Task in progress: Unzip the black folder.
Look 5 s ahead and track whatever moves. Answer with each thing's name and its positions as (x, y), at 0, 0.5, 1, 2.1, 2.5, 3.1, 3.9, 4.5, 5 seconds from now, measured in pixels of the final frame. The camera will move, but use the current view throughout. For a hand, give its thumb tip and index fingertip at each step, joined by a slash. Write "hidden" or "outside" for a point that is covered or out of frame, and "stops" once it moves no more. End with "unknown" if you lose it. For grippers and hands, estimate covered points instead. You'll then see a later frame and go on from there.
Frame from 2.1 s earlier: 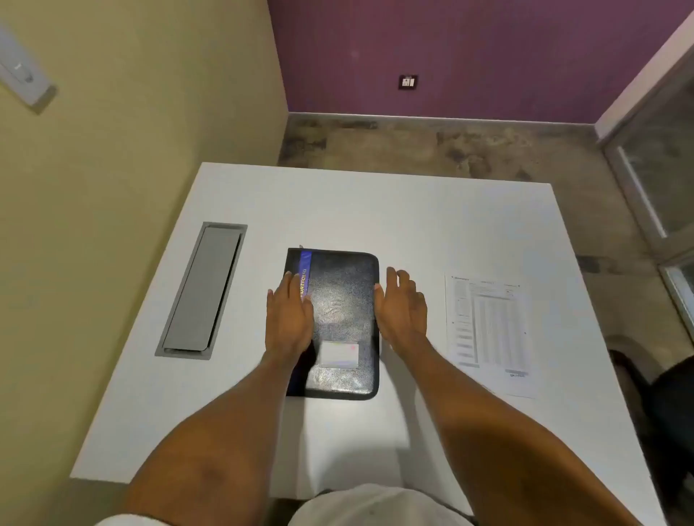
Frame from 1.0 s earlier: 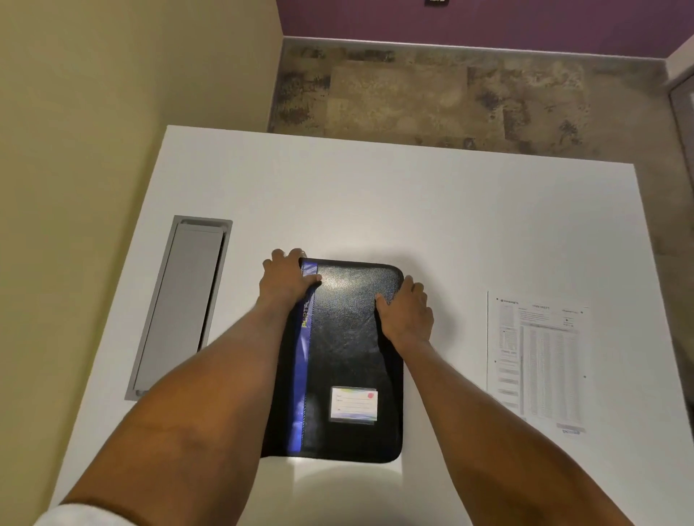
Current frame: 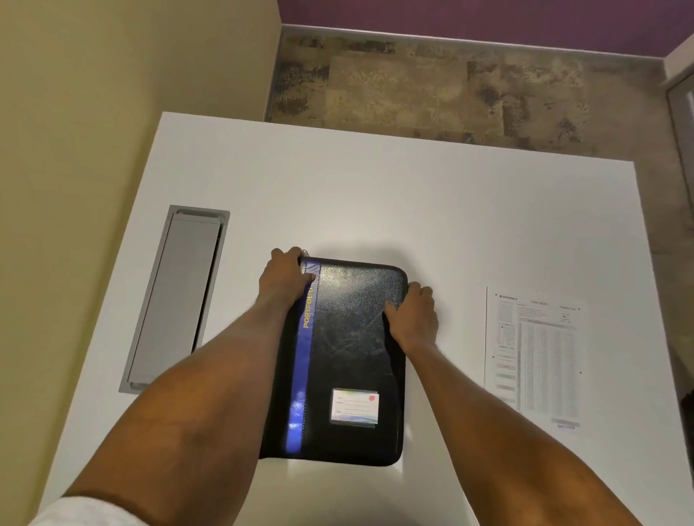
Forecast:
black zippered portfolio folder: (338, 361) (336, 360) (337, 361) (340, 360) (350, 359) (357, 362) (350, 363) (341, 359) (343, 358)
left hand: (312, 276)/(300, 258) (306, 264)/(299, 253) (293, 257)/(300, 261) (286, 258)/(292, 255) (387, 255)/(388, 255) (391, 263)/(393, 269) (391, 263)/(397, 270) (396, 270)/(397, 270) (401, 268)/(395, 258)
right hand: (392, 303)/(407, 294) (316, 250)/(300, 242) (324, 253)/(325, 253) (411, 273)/(409, 274) (415, 281)/(411, 281) (421, 287)/(418, 291) (419, 390)/(415, 389) (392, 477)/(398, 476) (336, 481)/(339, 482)

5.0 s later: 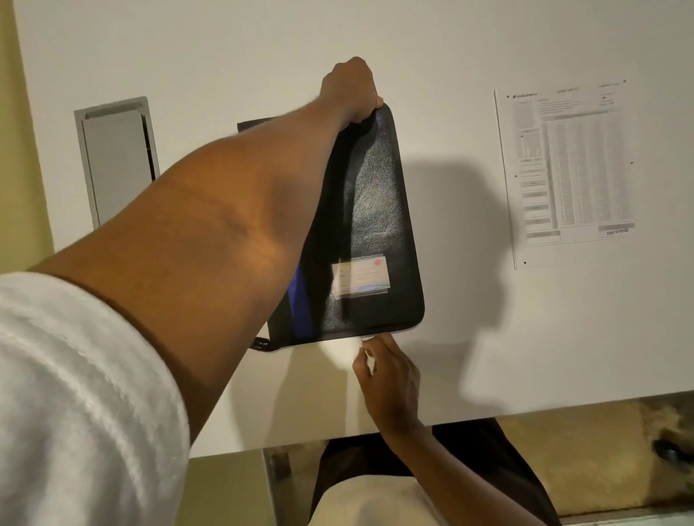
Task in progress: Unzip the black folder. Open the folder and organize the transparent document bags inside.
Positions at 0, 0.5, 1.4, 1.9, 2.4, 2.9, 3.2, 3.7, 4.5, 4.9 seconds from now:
black zippered portfolio folder: (334, 228) (336, 229) (331, 230) (333, 231) (334, 229) (298, 267) (264, 272) (250, 260) (259, 254) (266, 252)
left hand: (376, 97)/(366, 90) (378, 97)/(364, 88) (275, 216)/(249, 200) (278, 239)/(259, 238) (282, 230)/(262, 233) (255, 169)/(228, 124) (120, 192)/(105, 150) (39, 257)/(30, 234) (183, 281)/(132, 264) (192, 279)/(140, 259)
right hand: (360, 352)/(363, 352) (291, 362)/(294, 362) (388, 246)/(404, 226) (388, 240)/(403, 228) (393, 207)/(397, 209) (281, 239)/(255, 217) (339, 274)/(345, 233) (382, 310)/(382, 262) (392, 301)/(382, 254) (401, 308)/(390, 259)

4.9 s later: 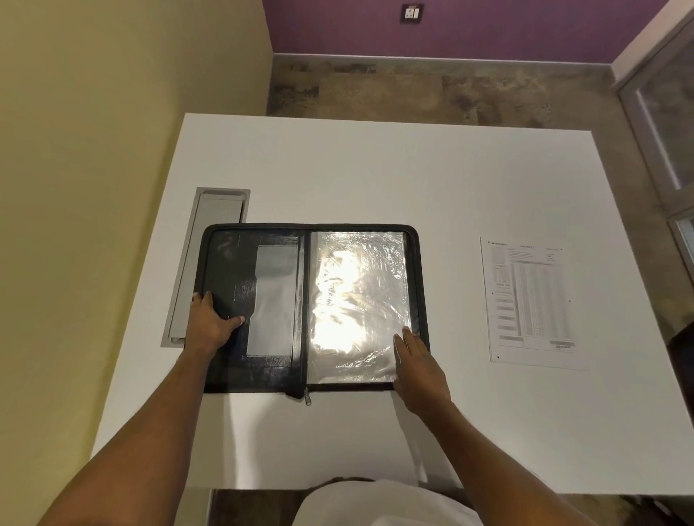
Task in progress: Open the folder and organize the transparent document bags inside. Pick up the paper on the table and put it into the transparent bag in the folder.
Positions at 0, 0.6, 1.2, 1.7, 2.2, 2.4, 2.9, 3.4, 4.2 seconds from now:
printed white paper: (529, 299) (529, 299) (529, 299) (529, 299) (530, 297) (528, 297) (529, 300) (532, 302) (551, 293)
left hand: (244, 318)/(208, 295) (245, 315)/(216, 292) (409, 305)/(390, 276) (503, 315)/(481, 293) (515, 313)/(490, 297) (520, 311)/(488, 293) (510, 295)/(499, 305) (505, 306)/(511, 301) (546, 280)/(535, 265)
right hand: (404, 372)/(400, 332) (408, 370)/(404, 330) (493, 343)/(507, 310) (572, 314)/(591, 298) (574, 311)/(584, 299) (572, 311)/(583, 298) (577, 315)/(585, 302) (577, 317)/(583, 307) (595, 288)/(579, 275)

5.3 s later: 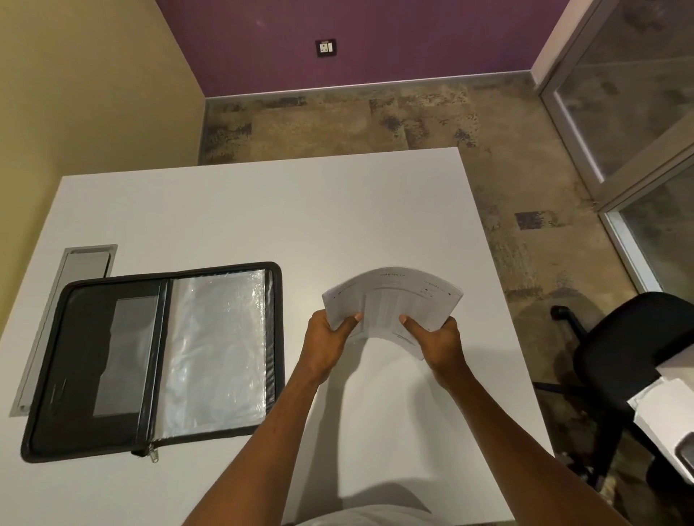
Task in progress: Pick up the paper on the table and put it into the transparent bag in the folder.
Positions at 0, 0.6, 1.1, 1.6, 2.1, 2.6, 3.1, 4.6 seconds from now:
printed white paper: (388, 309) (339, 317) (251, 305) (244, 277) (251, 271) (255, 259) (252, 219) (176, 207)
left hand: (359, 310)/(358, 297) (312, 322)/(311, 304) (220, 307)/(224, 293) (175, 281)/(183, 277) (182, 282)/(187, 280) (185, 283)/(190, 285) (201, 283)/(206, 284) (206, 287)/(209, 283)
right hand: (404, 318)/(413, 309) (360, 326)/(362, 305) (273, 298)/(270, 286) (260, 274)/(263, 270) (264, 271)/(271, 265) (267, 262)/(271, 251) (264, 227)/(269, 217) (196, 203)/(196, 198)

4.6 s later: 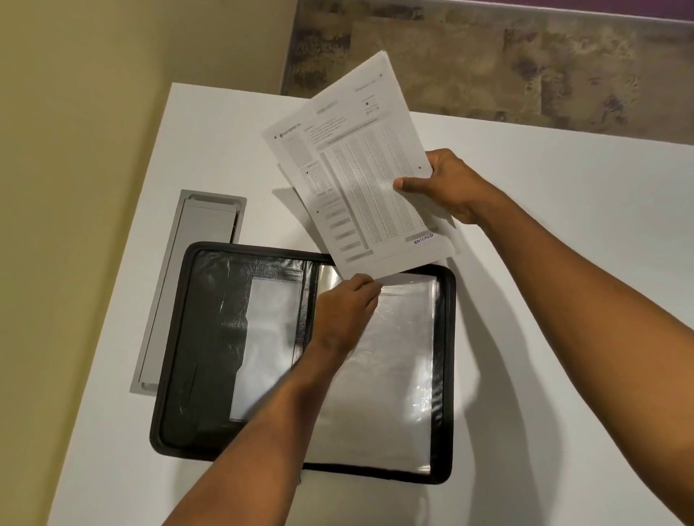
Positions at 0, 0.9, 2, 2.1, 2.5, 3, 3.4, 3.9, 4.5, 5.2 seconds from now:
printed white paper: (359, 179) (370, 202) (375, 215) (376, 218) (377, 224) (380, 237) (377, 255) (374, 286) (374, 320) (374, 351)
left hand: (374, 292)/(377, 288) (420, 294)/(428, 291) (422, 296)/(434, 299) (428, 289)/(432, 295) (431, 271)/(433, 281) (431, 272)/(432, 278) (431, 271)/(432, 276) (431, 273)/(437, 277) (438, 273)/(438, 279) (432, 274)/(437, 284)
right hand: (396, 182)/(389, 171) (393, 201)/(390, 192) (394, 216)/(392, 209) (394, 218)/(394, 212) (398, 228)/(398, 226) (423, 244)/(417, 232) (426, 231)/(432, 236) (434, 269)/(441, 265) (434, 271)/(430, 264) (446, 265)/(416, 274)

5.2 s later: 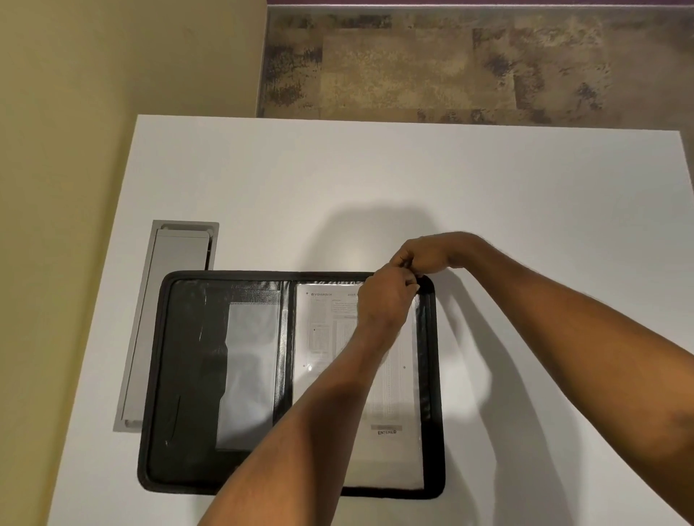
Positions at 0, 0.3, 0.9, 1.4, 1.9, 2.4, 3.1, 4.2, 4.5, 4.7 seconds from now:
printed white paper: (358, 367) (360, 374) (357, 375) (357, 373) (357, 375) (357, 391) stops
left hand: (408, 284)/(414, 293) (407, 284)/(414, 285) (377, 290)/(378, 285) (344, 291)/(346, 291) (331, 291)/(333, 295) (328, 298)/(332, 305) (327, 291)/(330, 274) (198, 356)/(171, 340) (185, 364)/(162, 355) (165, 359)/(139, 357)
right hand: (422, 274)/(393, 284) (418, 301)/(400, 285) (407, 290)/(400, 290) (405, 289)/(403, 288) (409, 292)/(400, 295) (404, 299)/(402, 298) (428, 291)/(428, 288) (393, 422)/(407, 379) (400, 440)/(414, 398) (405, 442)/(419, 399)

